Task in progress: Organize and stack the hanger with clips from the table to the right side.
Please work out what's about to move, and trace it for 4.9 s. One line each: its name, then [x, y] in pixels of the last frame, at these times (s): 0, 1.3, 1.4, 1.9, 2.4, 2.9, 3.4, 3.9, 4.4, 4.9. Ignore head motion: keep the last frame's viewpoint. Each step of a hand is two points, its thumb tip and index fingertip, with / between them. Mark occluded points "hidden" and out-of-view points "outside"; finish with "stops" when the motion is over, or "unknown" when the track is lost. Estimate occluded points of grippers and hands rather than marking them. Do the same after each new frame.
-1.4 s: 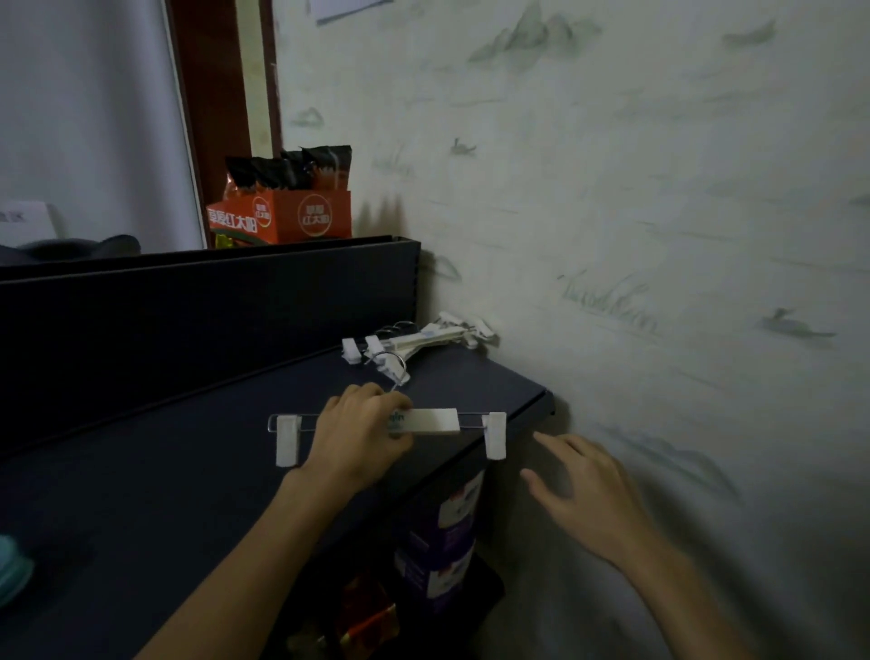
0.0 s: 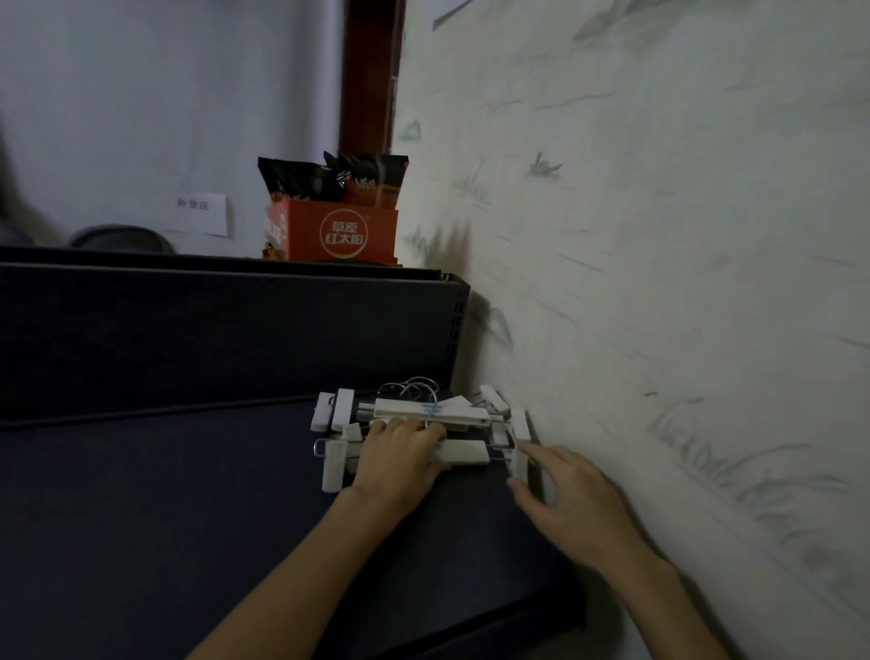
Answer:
white clip hanger: [424, 452] [378, 477] stops
left hand: [452, 458]/[449, 427] outside unknown
right hand: [507, 475]/[516, 429] outside unknown

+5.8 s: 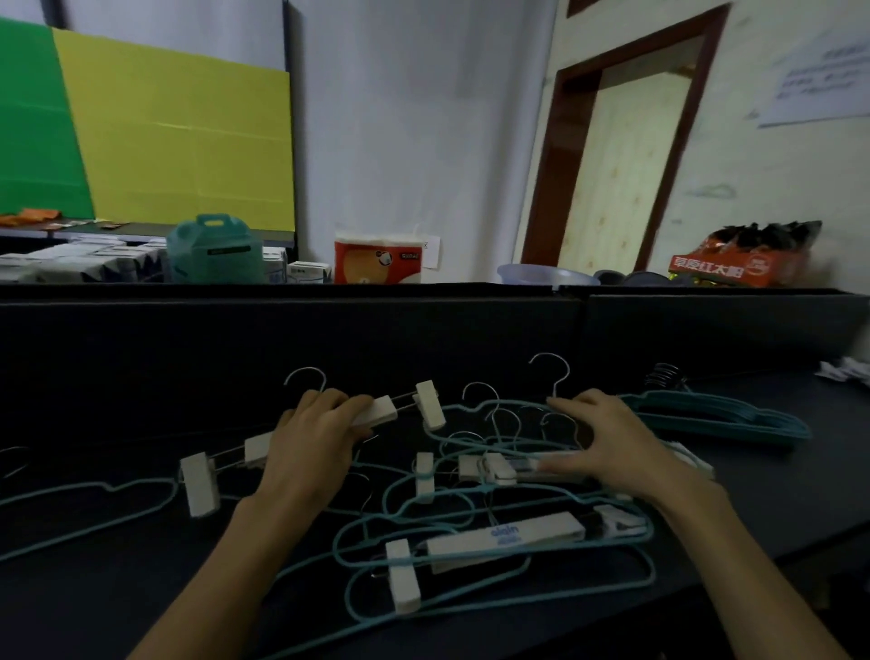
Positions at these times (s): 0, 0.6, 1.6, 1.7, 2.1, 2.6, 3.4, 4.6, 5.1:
white clip hanger: [319, 430] [523, 482] [804, 465] [778, 437] [680, 381] [662, 365] [710, 379] outside outside
teal wire hanger: [551, 433] [820, 651] outside outside [781, 443] [702, 412] stops
left hand: [362, 430]/[367, 398] [561, 505]/[580, 468] [801, 485]/[817, 451] [774, 457]/[786, 426] [681, 380]/[679, 352] [654, 362]/[644, 336] [707, 379]/[702, 352] outside outside
right hand: [532, 460]/[543, 390] outside/[808, 562] outside outside [794, 452]/[791, 405] [728, 418]/[710, 380] [789, 428]/[782, 399] outside outside

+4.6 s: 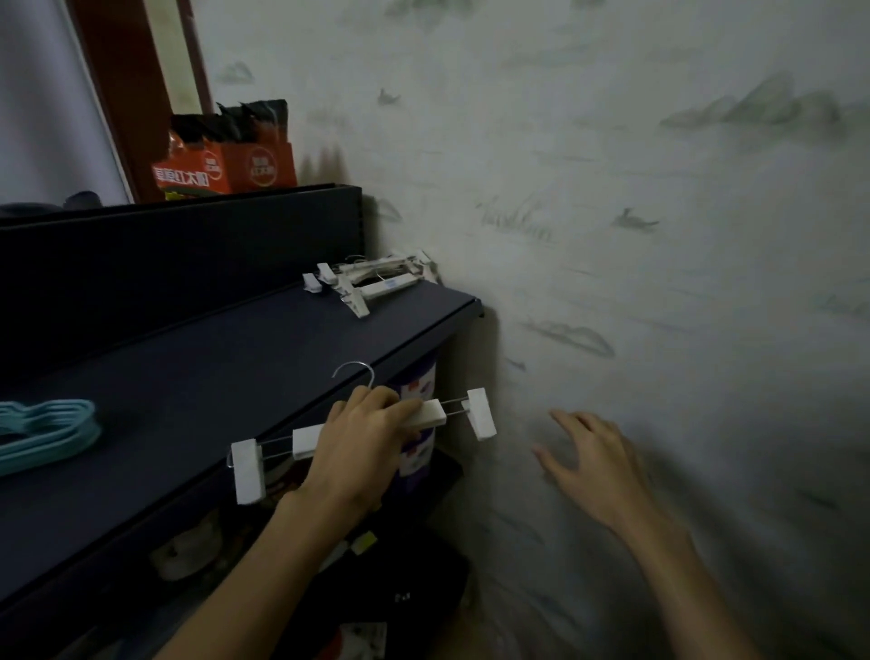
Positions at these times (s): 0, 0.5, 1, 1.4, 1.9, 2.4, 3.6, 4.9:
white clip hanger: [367, 429] [412, 328] [389, 295] [378, 275] [373, 278] [383, 279] [344, 285] [344, 285]
left hand: [415, 425]/[424, 391] [445, 326]/[452, 304] [416, 291]/[417, 272] [402, 268]/[402, 254] [400, 272]/[396, 260] [399, 284]/[389, 269] outside unknown
right hand: [534, 451]/[553, 417] [528, 349]/[543, 325] [465, 303]/[467, 282] [452, 284]/[448, 263] [438, 280]/[431, 260] [441, 281]/[432, 261] [264, 595]/[212, 557] unknown

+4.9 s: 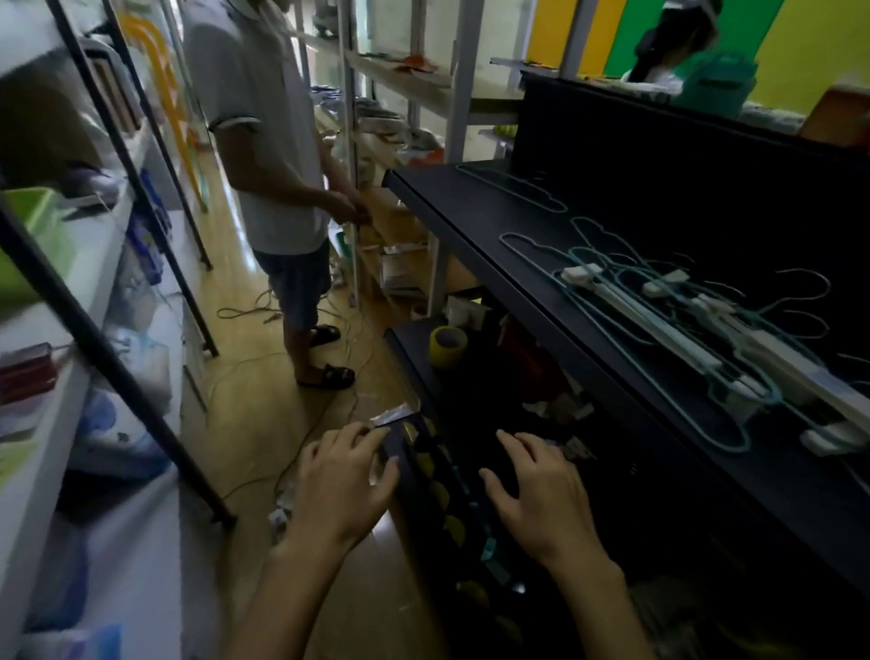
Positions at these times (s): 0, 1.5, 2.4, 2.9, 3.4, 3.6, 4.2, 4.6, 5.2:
teal wire hanger: [669, 324] [669, 324] [758, 421] outside outside outside outside hidden outside
white clip hanger: [802, 370] [802, 370] [802, 370] [809, 378] [812, 394] [819, 389] outside outside outside
left hand: [395, 460]/[386, 438] [603, 229]/[616, 214] [655, 262]/[682, 251] [775, 335]/[814, 322] [795, 385]/[849, 366] [798, 378]/[848, 371] outside outside outside
right hand: [482, 468]/[499, 425] [620, 298]/[700, 273] [677, 369]/[801, 341] [834, 454]/outside outside outside outside unknown

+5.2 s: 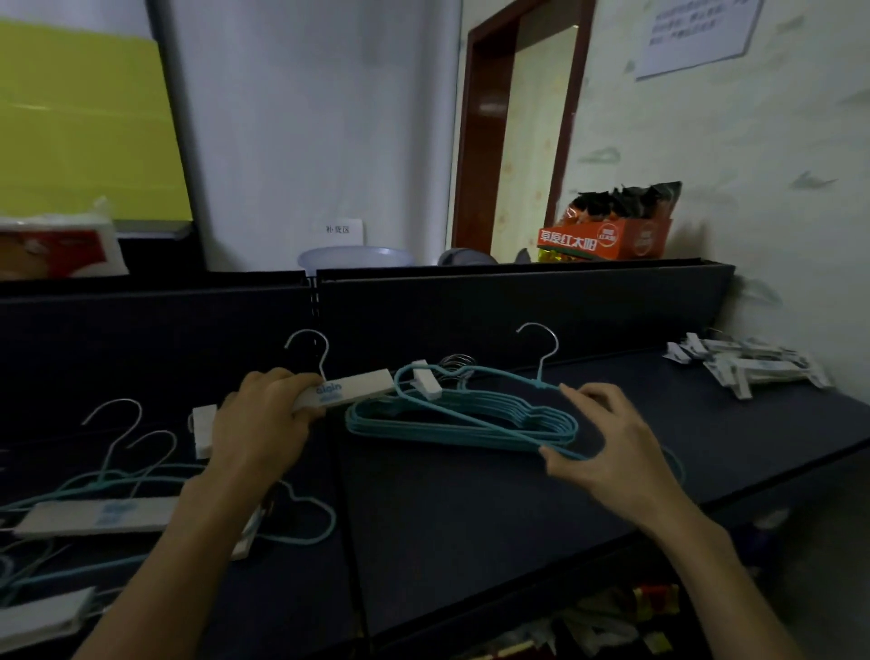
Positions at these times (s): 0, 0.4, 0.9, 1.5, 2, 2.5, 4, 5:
teal wire hanger: [537, 419] [496, 415] [466, 416] [450, 412] stops
white clip hanger: [324, 395] [320, 365] [336, 371] [391, 397] [605, 466] [808, 506] [721, 345] [708, 348]
left hand: [320, 402]/[319, 370] [319, 373]/[313, 343] [340, 377]/[330, 348] [389, 408]/[383, 376] [609, 480]/[612, 444] [857, 521]/[856, 487] [761, 340]/[752, 322] [753, 339]/[738, 325]
right hand: [539, 449]/[559, 379] [497, 437]/[512, 375] [475, 428]/[483, 374] [506, 434]/[517, 389] [760, 580]/[785, 541] outside [868, 377]/[862, 353] [827, 366]/[811, 339]

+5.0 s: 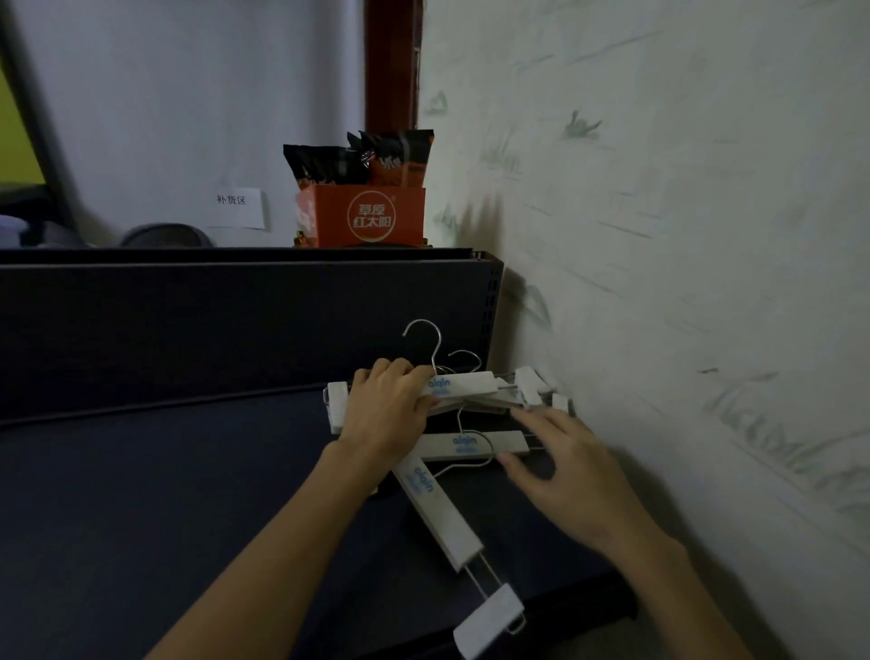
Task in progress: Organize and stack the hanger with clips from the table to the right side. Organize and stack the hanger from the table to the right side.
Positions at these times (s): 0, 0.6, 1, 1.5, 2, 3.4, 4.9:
white clip hanger: [430, 498] [439, 491] [454, 442] [452, 446] [451, 446] hidden hidden
right hand: [498, 452]/[505, 397] [444, 523]/[451, 426] [489, 459]/[491, 400] [482, 450]/[493, 391] [486, 432]/[501, 371] unknown

